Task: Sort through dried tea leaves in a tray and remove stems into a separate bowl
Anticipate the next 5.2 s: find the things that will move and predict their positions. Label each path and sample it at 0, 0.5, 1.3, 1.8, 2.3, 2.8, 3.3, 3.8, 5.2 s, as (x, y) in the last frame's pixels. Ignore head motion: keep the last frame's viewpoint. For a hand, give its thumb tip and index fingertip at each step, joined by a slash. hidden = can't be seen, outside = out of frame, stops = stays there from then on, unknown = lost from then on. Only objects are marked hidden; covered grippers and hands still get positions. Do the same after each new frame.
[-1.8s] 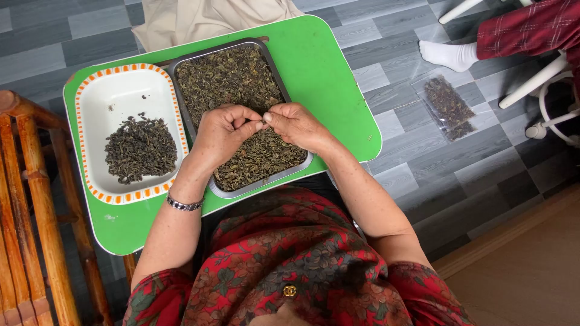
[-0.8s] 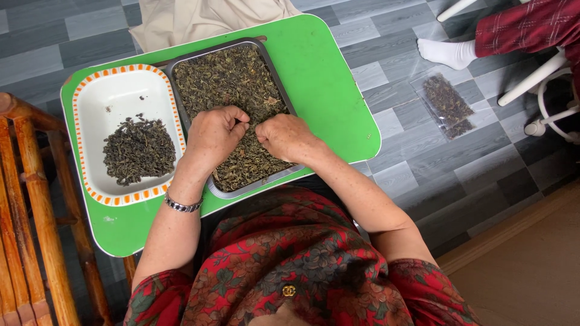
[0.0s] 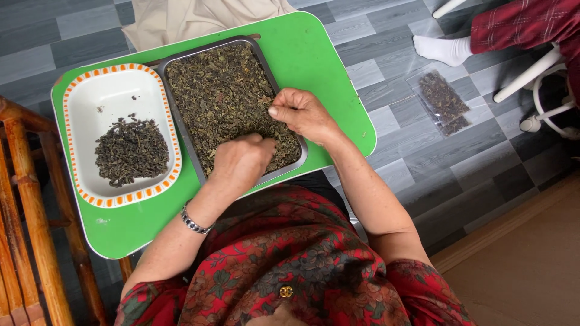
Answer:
small bunch of dried tea stems: hidden hidden (231, 132) (228, 132) (227, 132) hidden hidden hidden (213, 115)
left hand: (278, 153)/(272, 153) (289, 157)/(287, 156) (231, 117)/(240, 113) (228, 117)/(237, 113) (229, 118)/(237, 114) (240, 121)/(249, 118) (290, 153)/(292, 155) (290, 157)/(289, 155) (219, 94)/(217, 95)
right hand: (269, 110)/(273, 113) (267, 107)/(274, 113) (289, 150)/(285, 152) (292, 152)/(292, 154) (284, 148)/(283, 150) (283, 123)/(279, 132) (286, 126)/(288, 130) (281, 122)/(284, 126) (270, 114)/(266, 112)

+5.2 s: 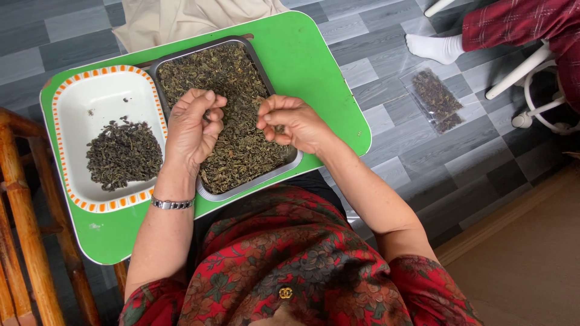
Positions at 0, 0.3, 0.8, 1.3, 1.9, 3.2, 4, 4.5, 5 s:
left hand: (212, 96)/(211, 97) (206, 98)/(206, 89) (204, 99)/(205, 88) (236, 112)/(240, 107) (238, 127)/(243, 125) (235, 128)/(241, 130) (204, 107)/(212, 102) (200, 104)/(206, 97) (197, 100)/(205, 93)
right hand: (265, 116)/(260, 114) (243, 145)/(237, 148) (253, 139)/(246, 144) (258, 128)/(258, 135) (267, 124)/(264, 124) (273, 140)/(269, 139) (262, 127)/(258, 130) (262, 140)/(253, 143) (257, 125)/(247, 122)

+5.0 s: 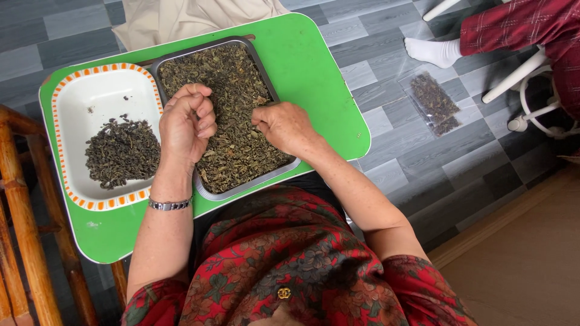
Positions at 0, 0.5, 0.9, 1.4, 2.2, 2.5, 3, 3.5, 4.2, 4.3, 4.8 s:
left hand: (200, 99)/(208, 92) (202, 99)/(209, 92) (205, 99)/(213, 93) (206, 100)/(215, 93) (205, 99)/(213, 92) (204, 99)/(213, 92) (208, 100)/(217, 94) (210, 100)/(219, 93) (209, 99)/(217, 93) (207, 98)/(215, 92) (203, 135)/(210, 133)
right hand: (259, 125)/(249, 122) (257, 124)/(248, 126) (256, 127)/(249, 127) (260, 129)/(250, 129) (248, 126)/(245, 124) (249, 124)/(249, 121) (253, 115)/(248, 117) (260, 131)/(255, 129) (248, 114)/(249, 122) (247, 109)/(249, 122) (249, 117)/(246, 117)

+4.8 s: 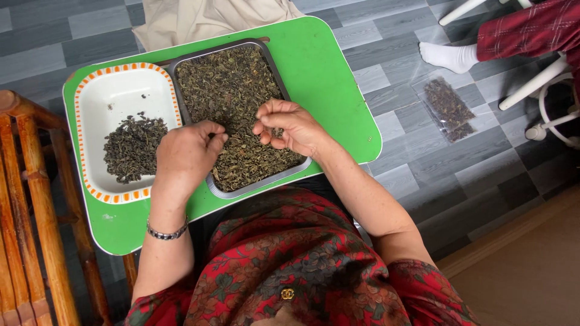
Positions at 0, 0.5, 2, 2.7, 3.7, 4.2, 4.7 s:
left hand: (216, 134)/(222, 132) (198, 153)/(200, 148) (210, 143)/(212, 143) (190, 147)/(198, 141) (198, 151)/(201, 141) (227, 137)/(224, 126) (231, 139)/(226, 126)
right hand: (261, 118)/(258, 117) (252, 148)/(250, 145) (253, 146)/(246, 144) (255, 140)/(249, 141) (261, 131)/(261, 132) (265, 118)/(263, 125) (271, 125)/(263, 118)

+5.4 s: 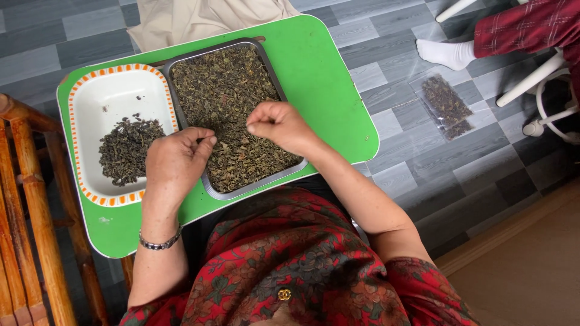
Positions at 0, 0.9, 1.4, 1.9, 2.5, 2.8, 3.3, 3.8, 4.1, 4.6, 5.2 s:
left hand: (209, 138)/(213, 136) (223, 150)/(231, 146) (198, 151)/(202, 148) (209, 155)/(211, 154) (210, 156)/(212, 160) (219, 147)/(216, 149) (197, 120)/(200, 128) (205, 121)/(210, 127) (201, 121)/(205, 123) (227, 142)/(233, 141) (229, 148)/(233, 148)
right hand: (252, 125)/(248, 124) (259, 142)/(253, 137) (260, 136)/(257, 132) (256, 139)/(250, 136) (244, 142)/(244, 146) (244, 136)/(242, 139) (256, 116)/(256, 123) (253, 121)/(259, 128) (259, 115)/(263, 125) (263, 121)/(264, 132) (263, 123)/(264, 133)

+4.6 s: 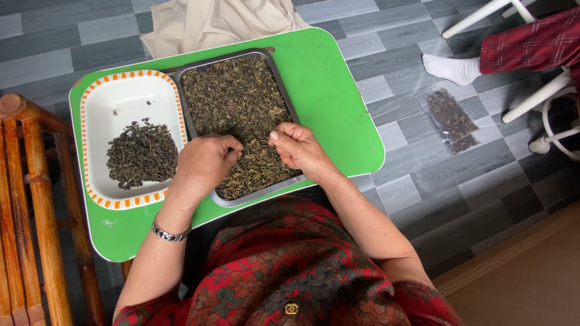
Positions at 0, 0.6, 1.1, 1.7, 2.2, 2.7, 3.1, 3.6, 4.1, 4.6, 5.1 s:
left hand: (235, 150)/(241, 150) (237, 156)/(240, 156) (243, 148)/(247, 144) (223, 137)/(248, 137) (233, 138)/(246, 124) (244, 133)/(251, 130) (243, 132)/(249, 133) (231, 133)/(236, 132) (251, 138)/(252, 138) (247, 143)/(249, 141) (244, 136)/(246, 134)
right hand: (272, 132)/(272, 142) (272, 133)/(272, 143) (268, 137)/(271, 144) (270, 139)/(269, 144) (274, 138)/(274, 142) (276, 140)/(276, 143) (276, 139)/(276, 143) (262, 136)/(252, 138) (278, 133)/(274, 133) (271, 138)/(268, 138) (280, 130)/(274, 132)

